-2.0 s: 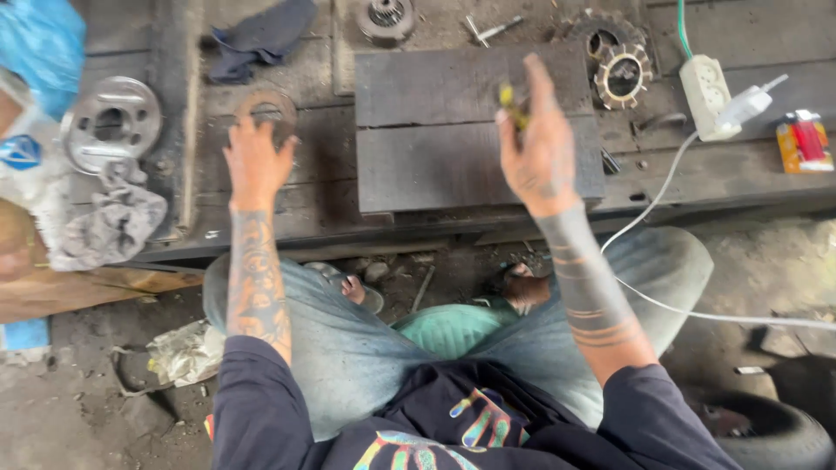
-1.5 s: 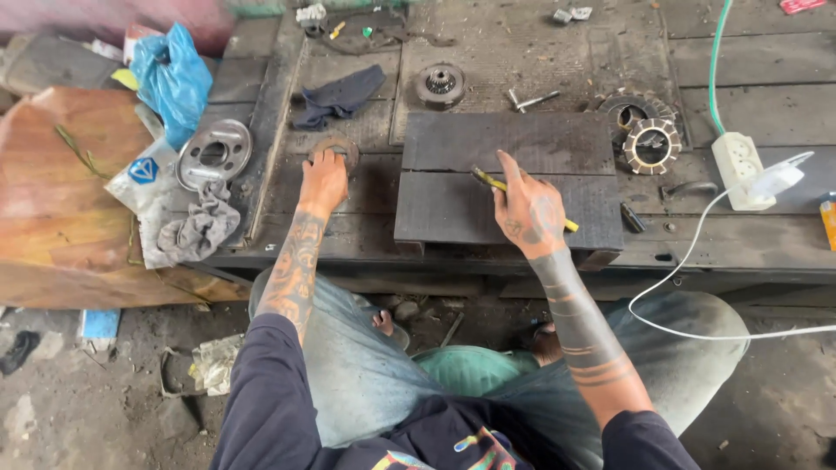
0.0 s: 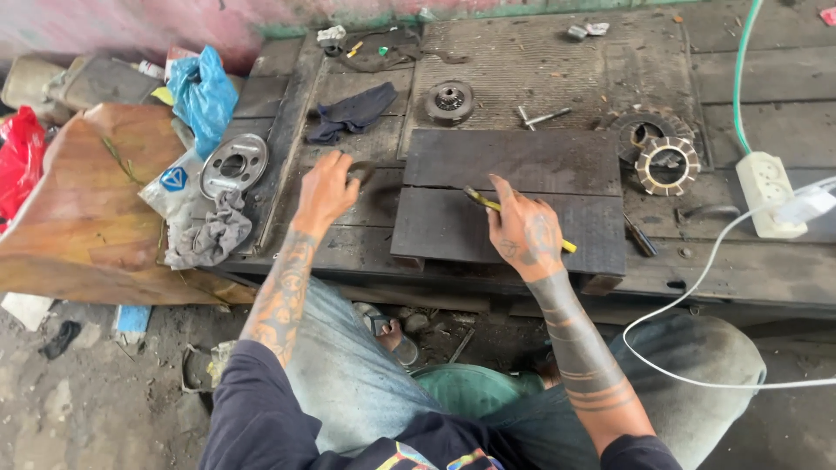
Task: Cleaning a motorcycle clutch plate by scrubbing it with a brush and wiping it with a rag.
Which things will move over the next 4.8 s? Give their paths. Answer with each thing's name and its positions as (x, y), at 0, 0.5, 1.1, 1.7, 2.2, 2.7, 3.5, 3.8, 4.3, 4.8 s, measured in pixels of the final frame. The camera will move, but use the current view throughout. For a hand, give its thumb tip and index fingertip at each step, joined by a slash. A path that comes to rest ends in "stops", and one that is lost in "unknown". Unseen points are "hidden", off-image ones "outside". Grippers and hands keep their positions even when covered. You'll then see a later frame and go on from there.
rusty metal clutch plate ring: (350, 175) (472, 215) (464, 225) stops
yellow-handled wire brush: (517, 219) (546, 219) (572, 197) (524, 227) (517, 247) (512, 248) (525, 242) (542, 240) (584, 223) (613, 199)
left hand: (356, 182)/(351, 167) (448, 231)/(470, 225) (464, 259)/(443, 209) (461, 254)/(438, 211) (461, 255)/(439, 211) (446, 256)/(443, 227) (457, 276)/(468, 252) (463, 266)/(465, 256) (457, 262)/(468, 254) (448, 257)/(469, 257)
right hand: (494, 213)/(493, 181) (557, 197)/(565, 197) (566, 199)/(568, 194) (522, 227)/(526, 228) (509, 242)/(514, 248) (501, 244)/(505, 248) (512, 243)/(531, 241) (526, 239)/(547, 235) (556, 219)/(583, 220) (594, 200)/(614, 196)

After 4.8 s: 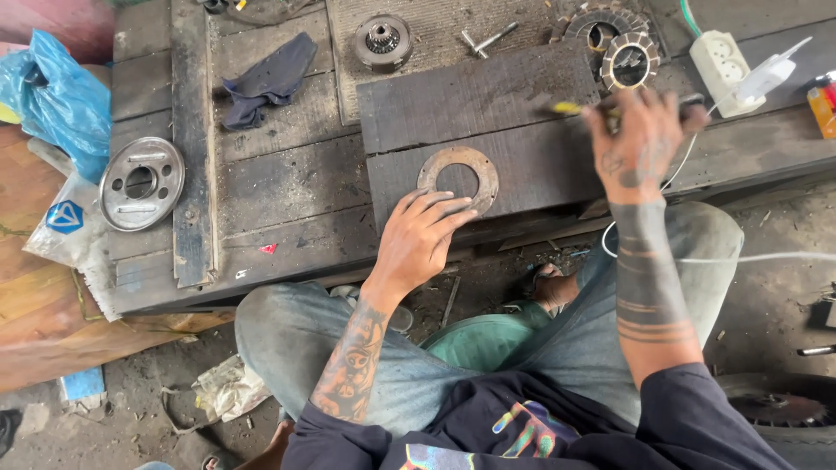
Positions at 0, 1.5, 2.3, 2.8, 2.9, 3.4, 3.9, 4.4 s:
rusty metal clutch plate ring: (458, 181) (456, 187) (456, 186) (457, 195) (456, 192) (441, 186) stops
yellow-handled wire brush: (604, 111) (563, 139) (538, 157) (529, 187) (543, 156) (541, 166) (574, 137) (696, 28)
left hand: (452, 220)/(474, 214) (444, 224)/(460, 208) (453, 226)/(457, 208) (472, 242)/(454, 212) (474, 232)/(454, 211) (465, 227)/(461, 208) (463, 224)/(460, 210) (467, 220)/(461, 211)
right hand: (583, 117)/(605, 108) (537, 140)/(562, 141) (520, 158)/(536, 151) (499, 192)/(519, 184) (518, 162)/(538, 159) (508, 170)/(530, 162) (541, 138)/(561, 132) (667, 39)/(692, 16)

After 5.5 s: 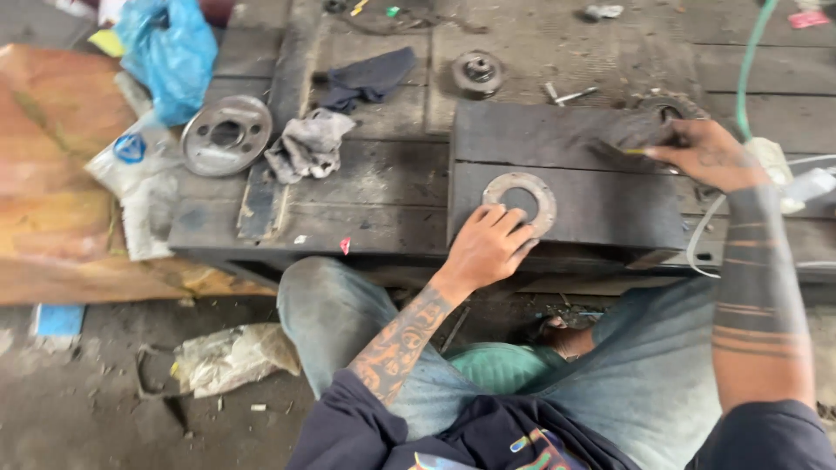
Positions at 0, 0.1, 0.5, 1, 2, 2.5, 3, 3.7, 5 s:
yellow-handled wire brush: (657, 151) (729, 140) (742, 137) (741, 165) (636, 177) (596, 195) (590, 222) (591, 227) (584, 230)
left hand: (537, 241)/(531, 230) (534, 240)/(528, 230) (530, 238)/(529, 228) (533, 241)/(534, 231) (525, 238)/(534, 234) (526, 238)/(533, 236) (523, 238)/(532, 220) (504, 243)/(499, 195) (513, 234)/(506, 198)
right hand: (680, 133)/(686, 131) (729, 123)/(728, 120) (728, 145)/(735, 141) (702, 160)/(712, 166) (608, 185)/(613, 180) (581, 200)/(587, 196) (579, 223)/(584, 218) (573, 229)/(579, 227) (576, 226)/(582, 225)

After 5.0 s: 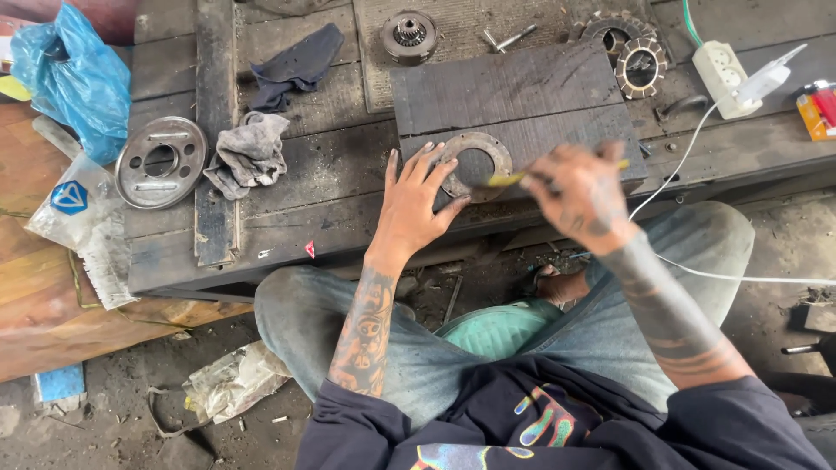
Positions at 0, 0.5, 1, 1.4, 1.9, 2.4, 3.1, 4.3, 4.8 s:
yellow-handled wire brush: (542, 176) (554, 160) (568, 140) (558, 128) (521, 113) (503, 130) (559, 163) (497, 139) (521, 175)
left hand: (472, 197)/(457, 161) (467, 205)/(456, 163) (475, 202)/(454, 164) (473, 198)/(451, 168) (477, 201)/(434, 142) (473, 203)/(430, 135) (480, 208)/(455, 157) (479, 208)/(420, 125) (482, 207)/(435, 128)
right hand: (533, 174)/(540, 172) (528, 170)/(537, 168) (526, 165)/(541, 161) (517, 151)/(532, 148) (483, 139)/(497, 130) (477, 150)/(494, 142) (530, 169)/(546, 166) (470, 153)/(479, 146) (493, 183)/(503, 176)

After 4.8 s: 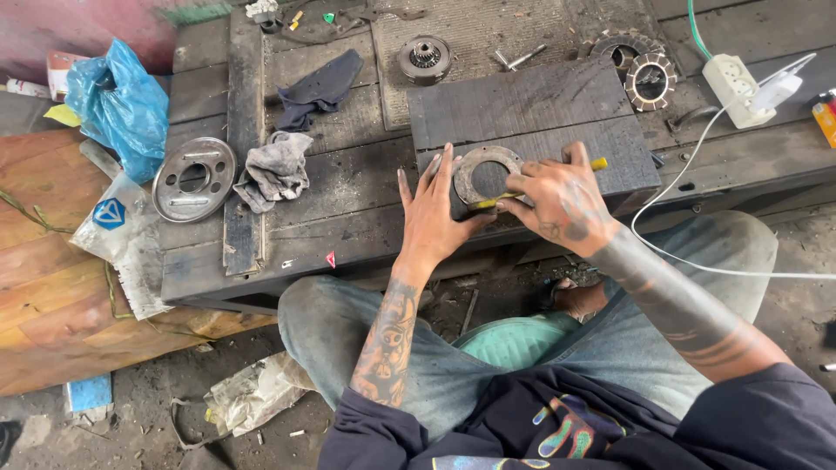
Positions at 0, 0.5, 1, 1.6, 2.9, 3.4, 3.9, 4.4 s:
rusty metal clutch plate ring: (490, 179) (493, 179) (492, 178) (491, 179) (402, 198) (334, 188) (515, 172) (541, 164)
yellow-handled wire brush: (533, 185) (566, 175) (545, 145) (556, 160) (567, 127) stops
light grey rag: (273, 170) (273, 170) (273, 170) (273, 170) (273, 170) outside (551, 122) (601, 111)
left hand: (496, 219)/(449, 144) (494, 215)/(472, 167) (492, 216)/(471, 170) (492, 216)/(471, 173) (378, 215)/(385, 210) (308, 206)/(303, 197) (545, 182)/(500, 136) (541, 116)/(549, 127)
right hand: (506, 196)/(516, 189) (543, 182)/(554, 174) (517, 155)/(530, 148) (531, 166)/(542, 161) (322, 162)/(292, 126) outside (530, 84)/(537, 78) (610, 71)/(636, 46)

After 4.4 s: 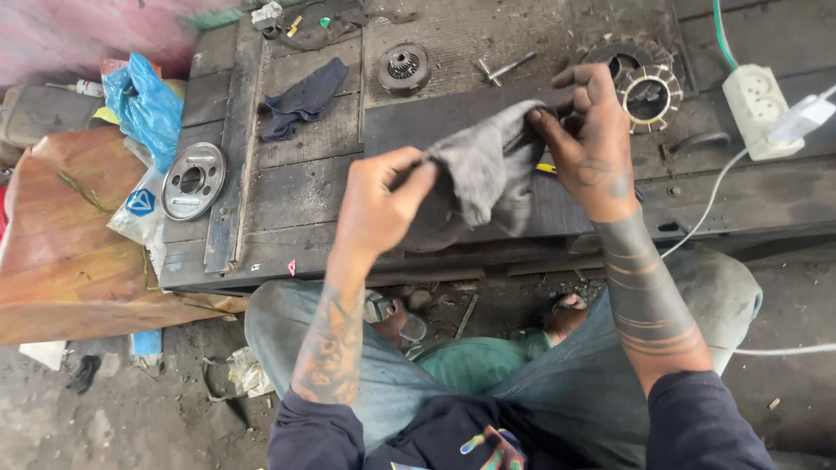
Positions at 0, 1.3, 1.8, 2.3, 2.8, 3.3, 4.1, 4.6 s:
rusty metal clutch plate ring: (434, 215) (474, 224) (494, 235) (511, 231) (467, 242) (496, 249) (466, 248) (484, 243)
light grey rag: (489, 167) (492, 189) (515, 205) (536, 209) (478, 208) (506, 228) (485, 237) (504, 212)
left hand: (434, 167)/(447, 176) (471, 206)/(479, 206) (478, 211)/(484, 224) (480, 217)/(487, 224) (419, 218)/(442, 228) (471, 222)/(482, 243) (454, 198)/(471, 228) (461, 205)/(483, 229)
right hand: (531, 113)/(556, 87) (516, 206)/(515, 155) (528, 193)/(517, 203) (551, 192)/(545, 208) (512, 207)/(500, 209) (516, 200)/(510, 223) (488, 214)/(483, 231) (526, 187)/(519, 208)

